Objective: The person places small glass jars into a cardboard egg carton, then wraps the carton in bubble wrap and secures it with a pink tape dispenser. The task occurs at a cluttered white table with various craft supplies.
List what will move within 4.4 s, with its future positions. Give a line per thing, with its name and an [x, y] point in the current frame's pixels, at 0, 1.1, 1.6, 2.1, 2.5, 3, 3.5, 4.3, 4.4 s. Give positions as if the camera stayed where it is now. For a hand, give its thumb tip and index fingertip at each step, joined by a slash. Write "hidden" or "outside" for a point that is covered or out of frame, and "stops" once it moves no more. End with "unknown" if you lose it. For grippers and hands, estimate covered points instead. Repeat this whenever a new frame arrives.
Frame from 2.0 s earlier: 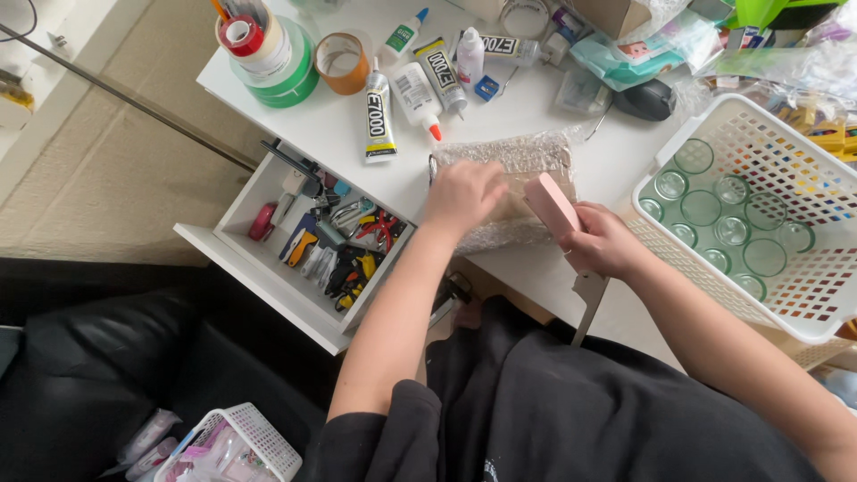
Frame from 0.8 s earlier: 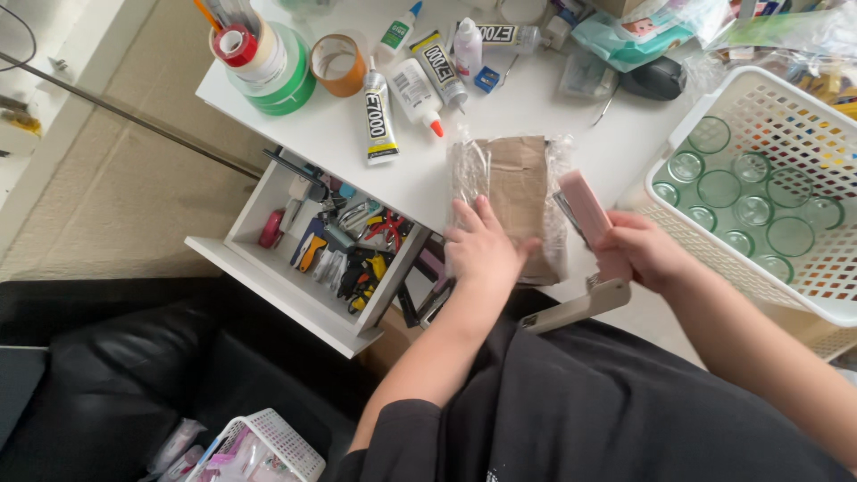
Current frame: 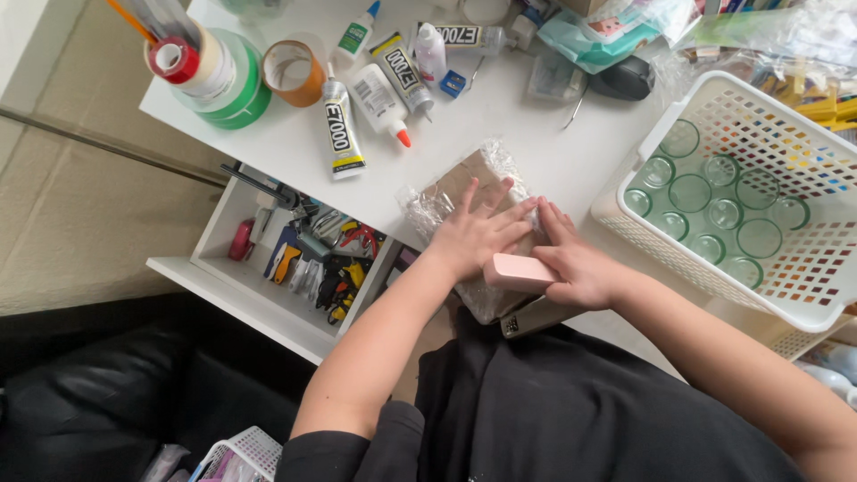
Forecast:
bubble-wrapped cardboard carton: [479, 230] [465, 228] [460, 227] [462, 225] [459, 230] [467, 230] [466, 232] [456, 230] [457, 234]
pink stapler: [532, 276] [575, 227] [562, 223] [553, 217] [554, 221] [571, 231] [563, 212] [556, 238] [554, 238]
left hand: [521, 252]/[536, 228] [493, 244]/[500, 210] [491, 244]/[498, 210] [492, 245]/[500, 209] [492, 246]/[500, 210] [493, 245]/[502, 209] [493, 245]/[502, 210] [502, 240]/[503, 208] [516, 241]/[504, 210]
right hand: [553, 298]/[535, 275] [576, 255]/[596, 235] [567, 257]/[584, 221] [550, 250]/[547, 241] [532, 235]/[535, 232] [582, 179]/[569, 130] [570, 249]/[576, 207] [573, 271]/[565, 232] [573, 271]/[564, 236]

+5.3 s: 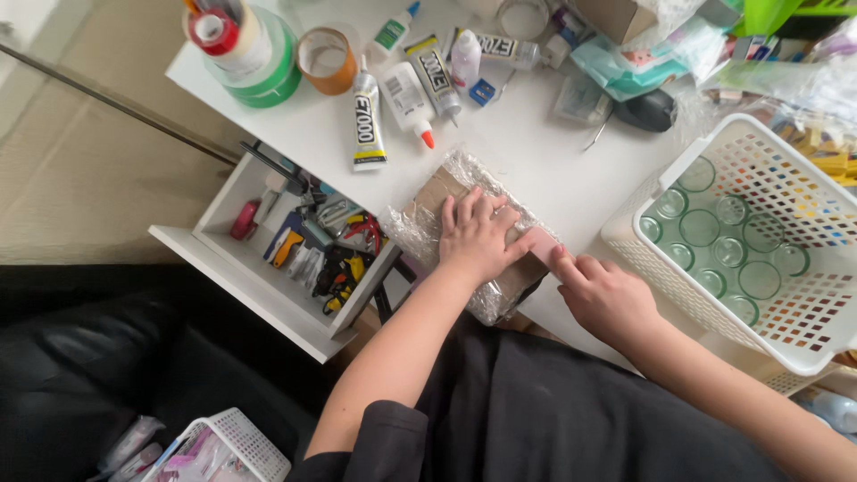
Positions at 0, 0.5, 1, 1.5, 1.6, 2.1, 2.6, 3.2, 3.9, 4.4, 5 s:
bubble-wrapped cardboard carton: [469, 237] [478, 240] [471, 239] [460, 241] [460, 241] [465, 236] [473, 245] [461, 244] [449, 242] [461, 237] [464, 235]
pink stapler: [552, 254] [598, 258] [528, 224] [520, 228] [518, 227] [508, 218] [554, 218] [474, 186] [457, 178] [458, 185] [536, 207]
left hand: [537, 244]/[515, 227] [500, 234]/[512, 214] [490, 230]/[495, 209] [504, 221]/[491, 208] [506, 220]/[491, 207] [511, 218]/[499, 191] [485, 196]/[486, 173] [443, 181]/[453, 182] [444, 185]/[445, 183] [455, 176]/[437, 180] [442, 164]/[446, 155]
right hand: [568, 293]/[562, 260] [593, 280]/[607, 230] [542, 249]/[537, 204] [530, 256]/[531, 211] [529, 255]/[528, 212] [527, 251]/[519, 211] [554, 234]/[566, 190] [488, 209]/[489, 174] [479, 208]/[473, 171] [476, 213]/[472, 176] [543, 232]/[548, 197]

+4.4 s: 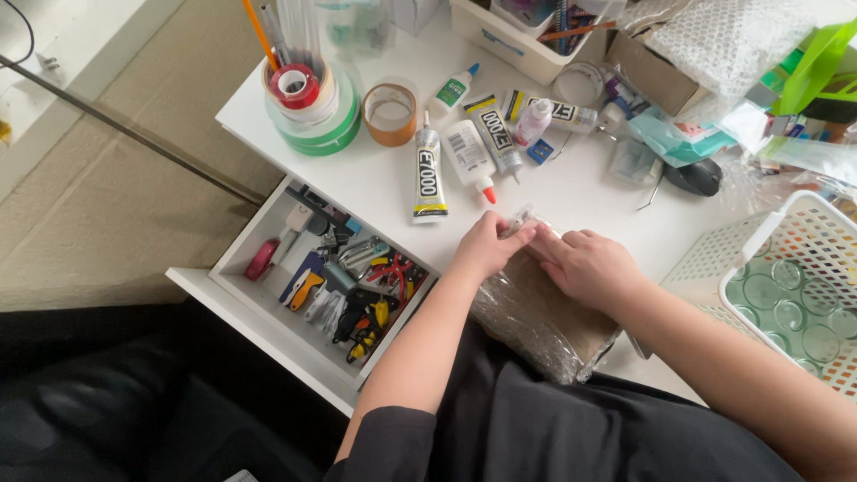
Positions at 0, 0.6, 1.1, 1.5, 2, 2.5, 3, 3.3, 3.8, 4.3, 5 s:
bubble-wrapped cardboard carton: [546, 300] [551, 299] [556, 301] [550, 298] [550, 298] [550, 298] [550, 298] [550, 298] [550, 298] [537, 284] [537, 284]
pink stapler: [544, 248] [625, 270] [662, 311] [656, 308] hidden hidden hidden hidden [684, 330] stops
left hand: [540, 238]/[507, 238] [521, 224]/[523, 215] [536, 223]/[531, 222] [502, 200]/[498, 202] [353, 376]/[353, 373] outside outside/[461, 473] [545, 475]/[536, 451] [602, 371]/[601, 349] [614, 342]/[609, 339] [610, 356]/[621, 331]
right hand: [550, 273]/[544, 235] [626, 296]/[629, 261] [661, 334]/[666, 314] [638, 334]/[649, 316] [601, 310]/[600, 313] [622, 295]/[624, 297] [619, 304]/[610, 305] [623, 309]/[613, 317] [649, 470]/[664, 452] [638, 326]/[639, 299] [637, 348]/[630, 326]

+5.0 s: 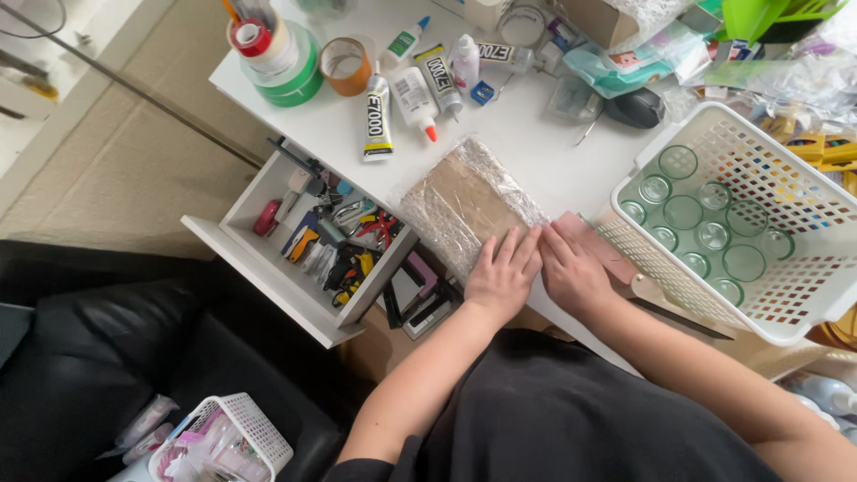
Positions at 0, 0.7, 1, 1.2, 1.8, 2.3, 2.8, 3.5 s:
pink stapler: [599, 249] [585, 239] [598, 239] [570, 236] [559, 233] [551, 233] [550, 228] [580, 218]
left hand: [530, 276]/[540, 252] [531, 270]/[551, 245] [530, 270]/[550, 246] [532, 270]/[552, 247] [540, 265]/[547, 255] [532, 265]/[553, 249] [524, 266]/[547, 237] [485, 257]/[460, 256]
right hand: [549, 265]/[543, 245] [587, 261]/[572, 244] [612, 271]/[609, 230] [580, 262]/[574, 224] [570, 261]/[560, 233] [561, 271]/[558, 247] [568, 267]/[564, 248] [589, 256]/[577, 223]

